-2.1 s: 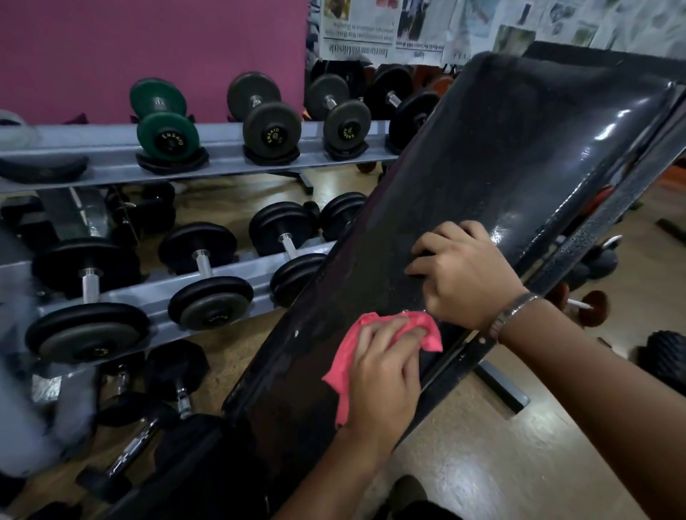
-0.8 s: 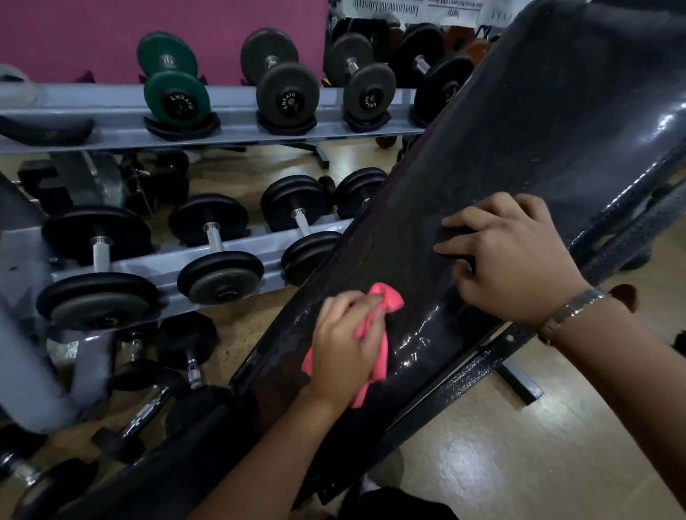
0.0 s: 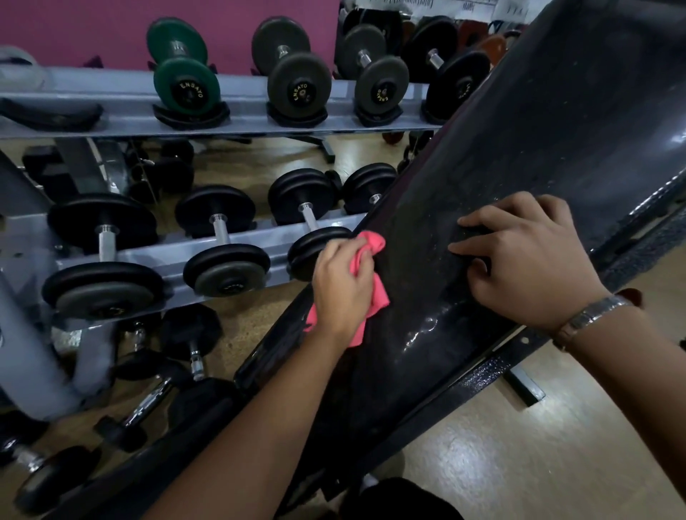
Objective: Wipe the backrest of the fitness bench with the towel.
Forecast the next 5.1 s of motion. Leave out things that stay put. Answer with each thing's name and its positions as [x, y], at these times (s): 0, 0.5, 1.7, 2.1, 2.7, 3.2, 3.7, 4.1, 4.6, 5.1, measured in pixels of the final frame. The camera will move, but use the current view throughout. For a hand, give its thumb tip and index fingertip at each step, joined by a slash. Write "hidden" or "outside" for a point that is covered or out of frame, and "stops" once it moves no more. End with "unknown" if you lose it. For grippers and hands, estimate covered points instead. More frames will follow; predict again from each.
pink towel: [354, 286] [351, 285] [353, 252] [364, 242] [370, 260] [394, 249] [395, 289] [399, 291] [420, 287] [452, 296]
left hand: [362, 251]/[365, 239] [366, 256]/[369, 245] [367, 228]/[371, 218] [379, 217]/[383, 205] [386, 240]/[394, 228] [421, 232]/[429, 216] [422, 271]/[434, 259] [426, 271]/[439, 258] [457, 269]/[469, 256] [491, 288]/[509, 278]
right hand: [475, 264]/[454, 254] [475, 267]/[455, 254] [501, 234]/[488, 222] [501, 232]/[487, 223] [503, 232]/[484, 222] [502, 231]/[484, 221] [528, 219]/[508, 207] [527, 217]/[503, 207] [525, 219]/[501, 211] [604, 163]/[572, 150]

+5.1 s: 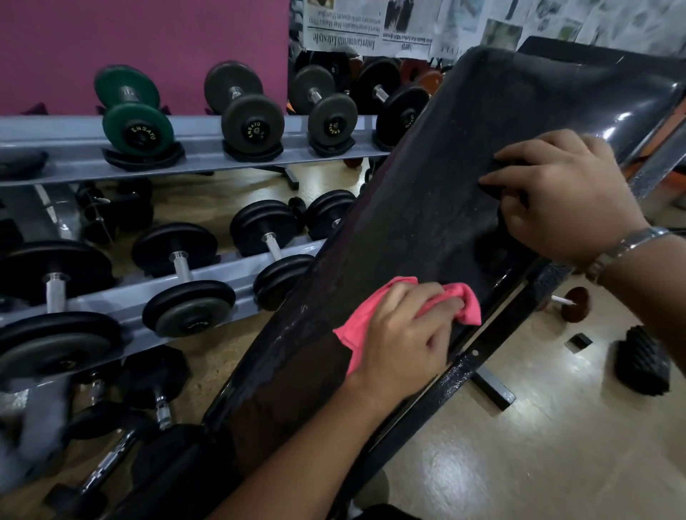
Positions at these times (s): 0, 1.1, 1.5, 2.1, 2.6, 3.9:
pink towel: [402, 318] [423, 286] [410, 288] [386, 249] [350, 234] [390, 170]
left hand: [435, 307]/[450, 297] [452, 267]/[464, 256] [437, 269]/[448, 258] [407, 226]/[414, 213] [361, 207]/[369, 195] [406, 160]/[416, 149]
right hand: [510, 193]/[487, 181] [505, 190]/[483, 180] [504, 191]/[481, 183] [500, 187]/[478, 183] [494, 189]/[475, 186] [497, 195]/[481, 200]

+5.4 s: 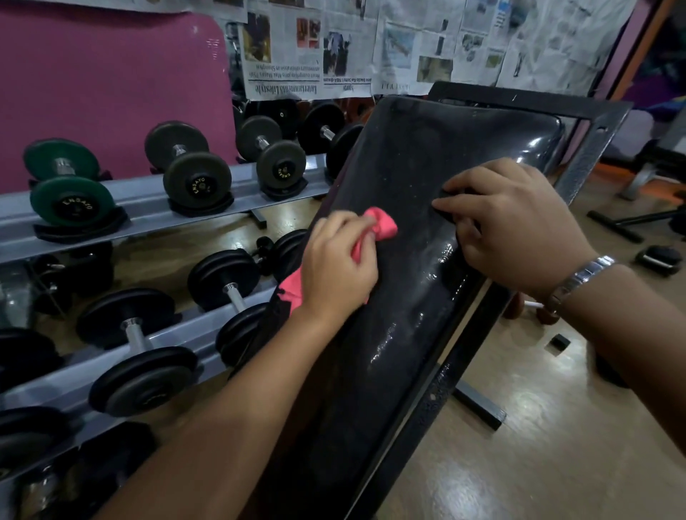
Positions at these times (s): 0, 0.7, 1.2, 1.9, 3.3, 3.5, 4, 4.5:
pink towel: [341, 257] [374, 264] [421, 273] [464, 252] [499, 189] [520, 165] [495, 164] [476, 180]
left hand: [365, 232]/[371, 220] [406, 235]/[414, 223] [447, 227]/[457, 217] [325, 235]/[322, 218] [333, 226]/[338, 208] stops
right hand: [467, 215]/[440, 208] [480, 204]/[455, 200] [485, 212]/[458, 205] [406, 236]/[418, 232] [469, 164]/[473, 163] [504, 109]/[504, 114] [459, 136]/[452, 137] [416, 167]/[418, 169]

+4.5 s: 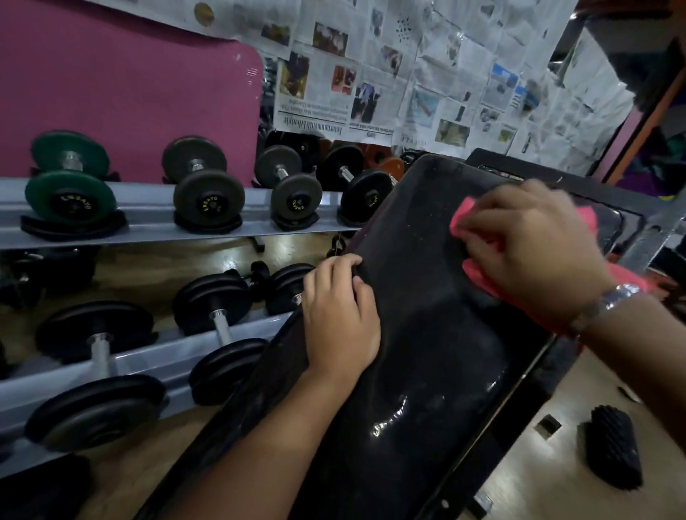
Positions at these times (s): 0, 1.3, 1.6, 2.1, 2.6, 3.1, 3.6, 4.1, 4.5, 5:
pink towel: [531, 263] [433, 245] [479, 257] [511, 221] [473, 211] [450, 202] [445, 203] [427, 235] [417, 257] [407, 275]
left hand: [356, 281]/[360, 262] [357, 283]/[359, 263] [358, 282]/[361, 263] [356, 281]/[361, 262] [357, 282]/[362, 262] [357, 281]/[362, 261] [357, 281]/[362, 264] [358, 282]/[362, 266] [347, 283]/[343, 259] [318, 282]/[316, 257]
right hand: [464, 237]/[462, 238] [367, 224]/[365, 229] [424, 227]/[427, 230] [484, 163]/[482, 169] [442, 165]/[440, 169] [416, 169]/[404, 171] [409, 170]/[408, 178] [378, 223]/[381, 232] [378, 230]/[370, 232] [358, 256]/[354, 257]

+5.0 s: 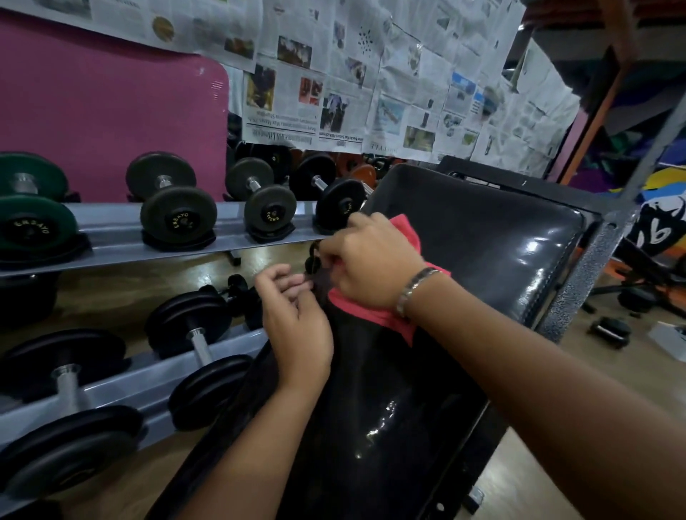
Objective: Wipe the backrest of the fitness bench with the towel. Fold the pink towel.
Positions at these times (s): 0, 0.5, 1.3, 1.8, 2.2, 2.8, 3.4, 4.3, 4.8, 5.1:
pink towel: [386, 281] [440, 204] [424, 204] [483, 229] [514, 253] [540, 268] [436, 376] hidden hidden hidden
left hand: [298, 294]/[295, 270] [278, 332]/[288, 313] [338, 244]/[348, 234] [341, 245]/[353, 235] [359, 219]/[364, 218] [375, 212]/[376, 207] [382, 298]/[401, 256] unknown
right hand: [337, 266]/[332, 266] [422, 166]/[412, 164] [403, 166]/[387, 166] [459, 178]/[449, 170] [490, 199]/[483, 193] [526, 214]/[517, 203] [419, 295]/[429, 269] outside unknown

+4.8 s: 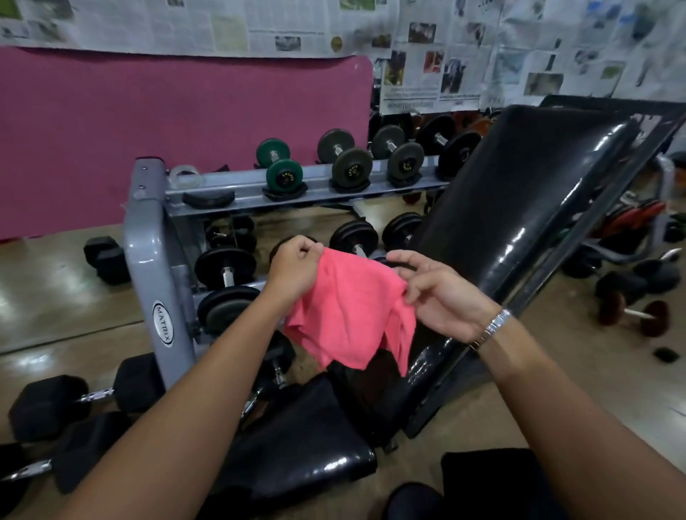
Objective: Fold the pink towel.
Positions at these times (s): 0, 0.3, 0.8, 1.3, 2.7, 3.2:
pink towel: [349, 308] [365, 343] [384, 369] [386, 387] [428, 518] outside
left hand: [318, 243]/[319, 257] [331, 281]/[330, 280] [379, 333]/[382, 320] [369, 360]/[384, 349] [384, 461]/[391, 461] [400, 495]/[405, 469]
right hand: [405, 302]/[382, 263] [367, 303]/[359, 302] [370, 331]/[386, 322] [409, 344]/[403, 345] [478, 493]/[472, 495] [458, 482]/[452, 479]

